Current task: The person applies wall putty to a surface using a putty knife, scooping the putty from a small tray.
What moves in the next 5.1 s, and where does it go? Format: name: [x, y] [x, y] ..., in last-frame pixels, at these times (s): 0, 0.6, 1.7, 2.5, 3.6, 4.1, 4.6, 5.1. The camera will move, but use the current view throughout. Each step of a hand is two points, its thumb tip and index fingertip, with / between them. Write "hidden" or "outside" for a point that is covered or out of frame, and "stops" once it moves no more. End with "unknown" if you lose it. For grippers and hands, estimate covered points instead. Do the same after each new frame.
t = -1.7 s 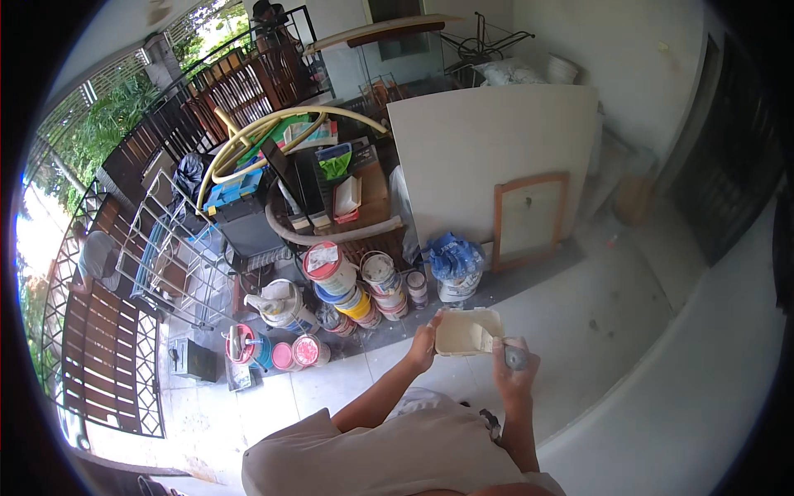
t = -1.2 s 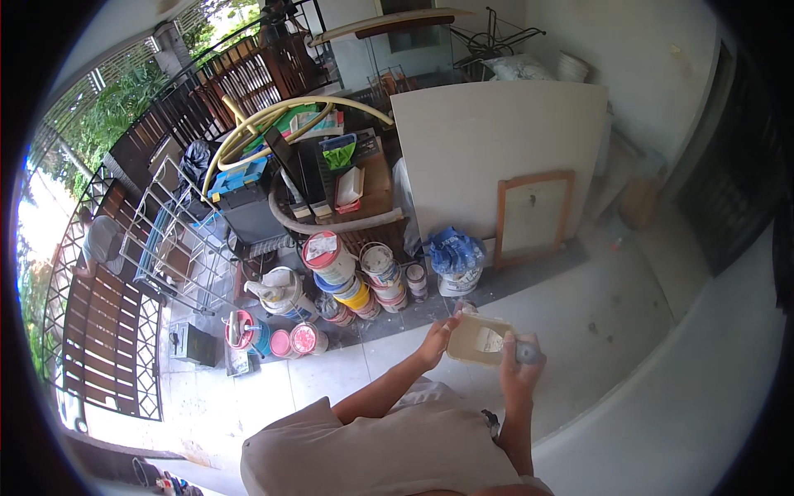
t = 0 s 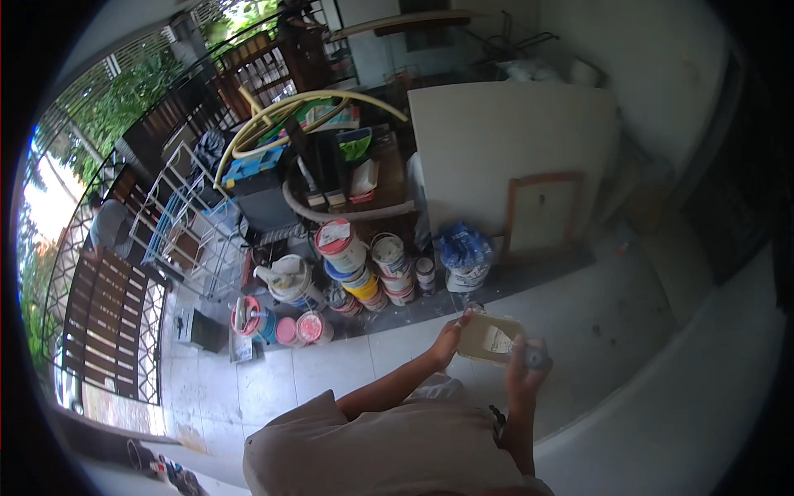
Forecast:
small beige plastic putty tray: [488, 339] [530, 346] [518, 264] [585, 326] [653, 265] [659, 240] [681, 212] [689, 205]
putty knife with gray handle: [519, 350] [554, 366] [536, 267] [608, 339] [679, 266] [687, 237] [704, 207] [705, 209]
left hand: [465, 311]/[482, 320] [522, 311]/[532, 327] [513, 232]/[520, 251] [594, 290]/[594, 312] [649, 239]/[649, 256] [653, 216]/[654, 229] [671, 190]/[674, 200] [682, 188]/[683, 198]
right hand: [519, 338]/[519, 348] [559, 356]/[560, 362] [549, 263]/[549, 271] [603, 328]/[612, 338] [677, 262]/[679, 267] [686, 231]/[685, 235] [703, 205]/[703, 207] [703, 206]/[704, 208]

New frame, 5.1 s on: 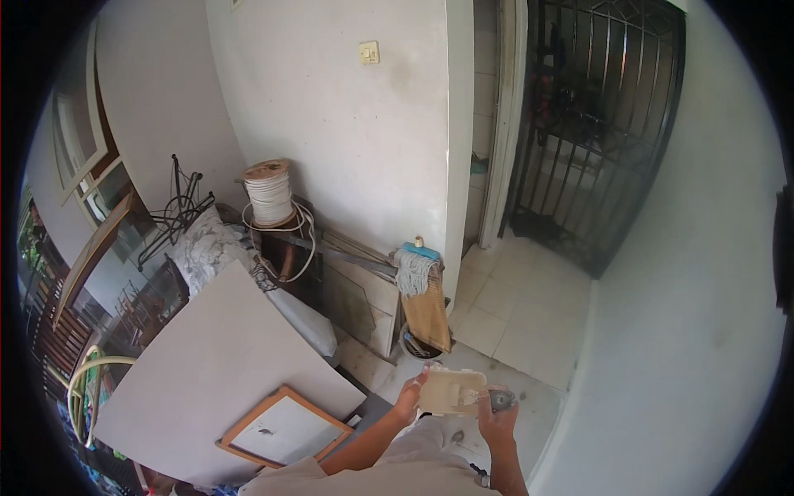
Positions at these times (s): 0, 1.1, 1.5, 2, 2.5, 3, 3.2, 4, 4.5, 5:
small beige plastic putty tray: [452, 392] [444, 275] [456, 260] [456, 263] [424, 281] [392, 298] [395, 296] [399, 293] [379, 309] [401, 332]
putty knife with gray handle: [486, 398] [463, 251] [474, 234] [468, 235] [438, 255] [401, 277] [400, 277] [405, 274] [385, 285] [411, 308]
left hand: [421, 374]/[438, 375] [420, 264]/[432, 267] [431, 251]/[440, 254] [432, 259]/[441, 261] [396, 276]/[406, 279] [364, 291]/[377, 293] [368, 289]/[381, 289] [371, 287]/[388, 292] [348, 311]/[365, 312] [374, 341]/[382, 334]
right hand: [481, 396]/[484, 396] [459, 244]/[459, 247] [467, 230]/[471, 234] [462, 232]/[463, 236] [431, 252]/[433, 256] [395, 275]/[397, 278] [393, 277]/[395, 279] [399, 270]/[401, 272] [379, 284]/[381, 286] [404, 313]/[404, 315]

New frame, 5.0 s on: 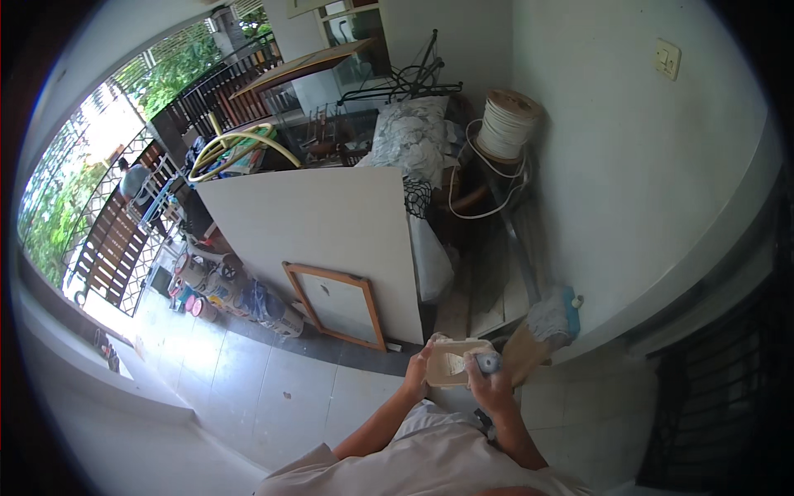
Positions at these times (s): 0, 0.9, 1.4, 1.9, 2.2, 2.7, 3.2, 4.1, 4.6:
small beige plastic putty tray: [455, 362] [286, 407] [228, 417] [196, 402] [179, 402] [165, 415] [162, 445] [145, 444] [148, 444]
putty knife with gray handle: [474, 363] [270, 407] [208, 409] [175, 390] [160, 390] [143, 403] [138, 428] [126, 428] [126, 429]
left hand: [428, 344]/[446, 344] [259, 409]/[277, 399] [210, 424]/[221, 413] [185, 415]/[194, 407] [172, 418]/[180, 409] [161, 431]/[168, 422] [162, 460]/[165, 453] [146, 460]/[150, 456] [148, 459]/[154, 458]
right hand: [463, 361]/[463, 361] [263, 405]/[267, 403] [203, 409]/[207, 406] [173, 395]/[176, 393] [158, 393]/[161, 392] [140, 404]/[143, 404] [136, 429]/[139, 430] [123, 428]/[126, 429] [123, 429]/[126, 430]

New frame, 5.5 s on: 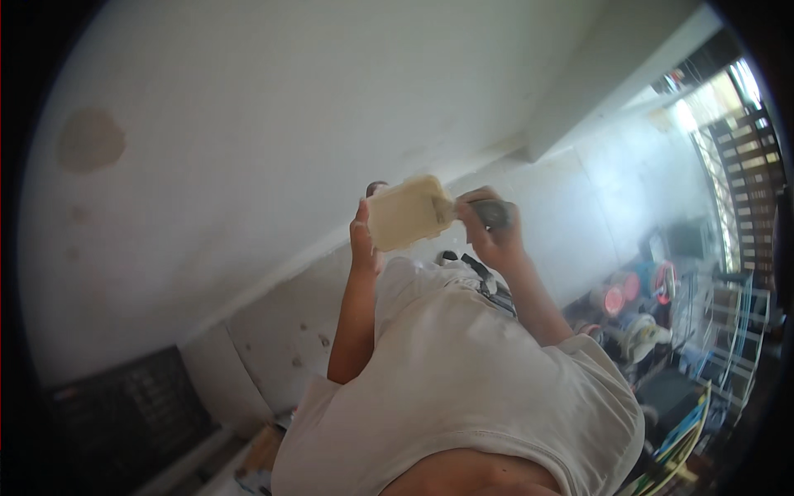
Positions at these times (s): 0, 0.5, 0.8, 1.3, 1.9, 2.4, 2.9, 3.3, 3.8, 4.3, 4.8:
small beige plastic putty tray: [408, 213] [434, 244] [464, 277] [499, 283] [603, 281] [613, 264] [610, 227] [606, 213] stops
putty knife with gray handle: [468, 211] [476, 259] [495, 313] [525, 322] [637, 335] [639, 305] [637, 254] [636, 235] [624, 248] stops
left hand: [359, 201]/[384, 191] [400, 213]/[420, 215] [443, 239]/[461, 252] [486, 243]/[498, 256] [606, 245]/[610, 261] [622, 227]/[620, 246] [621, 191]/[619, 212] [618, 178]/[615, 200] stops
right hand: [467, 202]/[466, 205] [468, 254]/[468, 258] [497, 308]/[493, 307] [526, 322]/[523, 319] [638, 328]/[640, 328] [640, 301]/[638, 304] [639, 250]/[638, 255] [636, 230]/[636, 236] [630, 246]/[623, 247] [629, 245]/[622, 247] [627, 236]/[625, 239]

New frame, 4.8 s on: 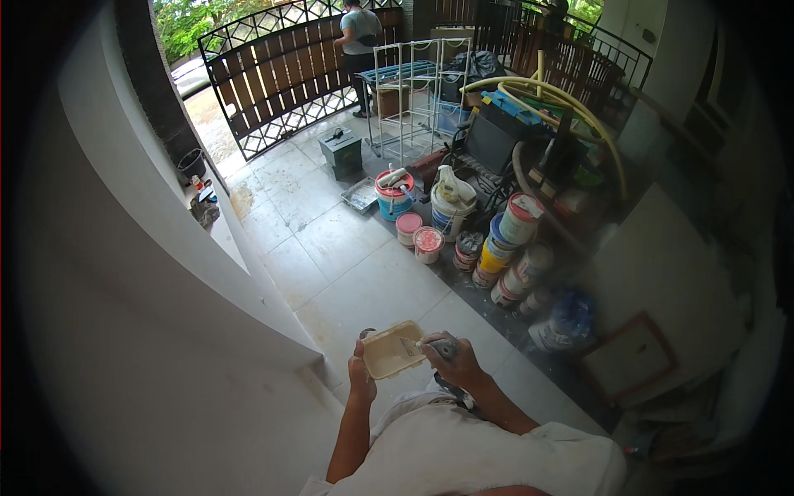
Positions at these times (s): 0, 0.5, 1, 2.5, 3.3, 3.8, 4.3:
small beige plastic putty tray: [395, 350] [392, 321] [409, 286] [390, 287] [383, 291] [372, 317] [362, 350]
putty knife with gray handle: [428, 346] [414, 299] [436, 258] [407, 278] [410, 280] [405, 309] [395, 341]
left hand: [356, 343]/[377, 337] [357, 320]/[373, 314] [377, 293]/[391, 282] [357, 289]/[372, 277] [345, 293]/[364, 282] [333, 312]/[354, 306] [323, 345]/[344, 337]
right hand: [423, 350]/[423, 345] [410, 301]/[409, 299] [431, 255]/[432, 260] [564, 360]/[547, 384] [539, 218]/[535, 223] [682, 420]/[680, 406] outside/[652, 476]

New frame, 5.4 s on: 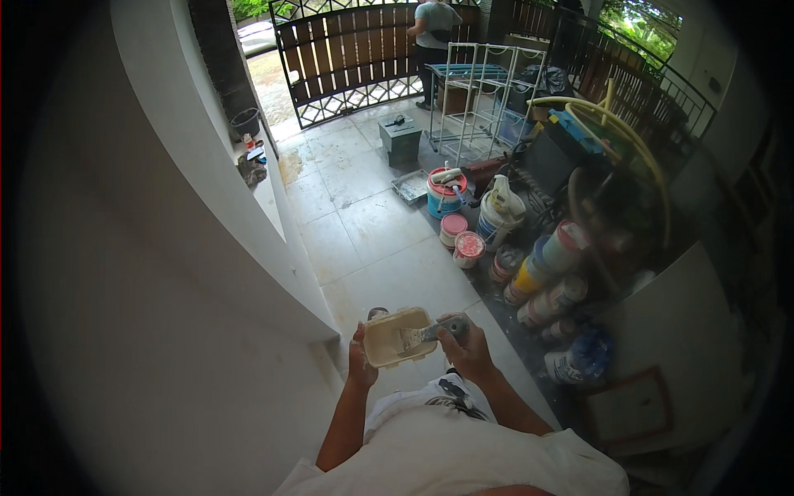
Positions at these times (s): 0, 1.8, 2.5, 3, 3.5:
small beige plastic putty tray: [399, 337] [413, 323] [437, 296] [462, 270] [428, 239]
putty knife with gray handle: [433, 331] [458, 311] [475, 271] [496, 241] [454, 191]
left hand: [358, 326]/[380, 321] [369, 312]/[391, 310] [403, 281]/[415, 286] [431, 247]/[443, 254] [397, 222]/[409, 231]
right hand: [439, 335]/[442, 324] [457, 308]/[461, 299] [475, 270]/[478, 265] [507, 252]/[494, 237] [458, 192]/[455, 189]

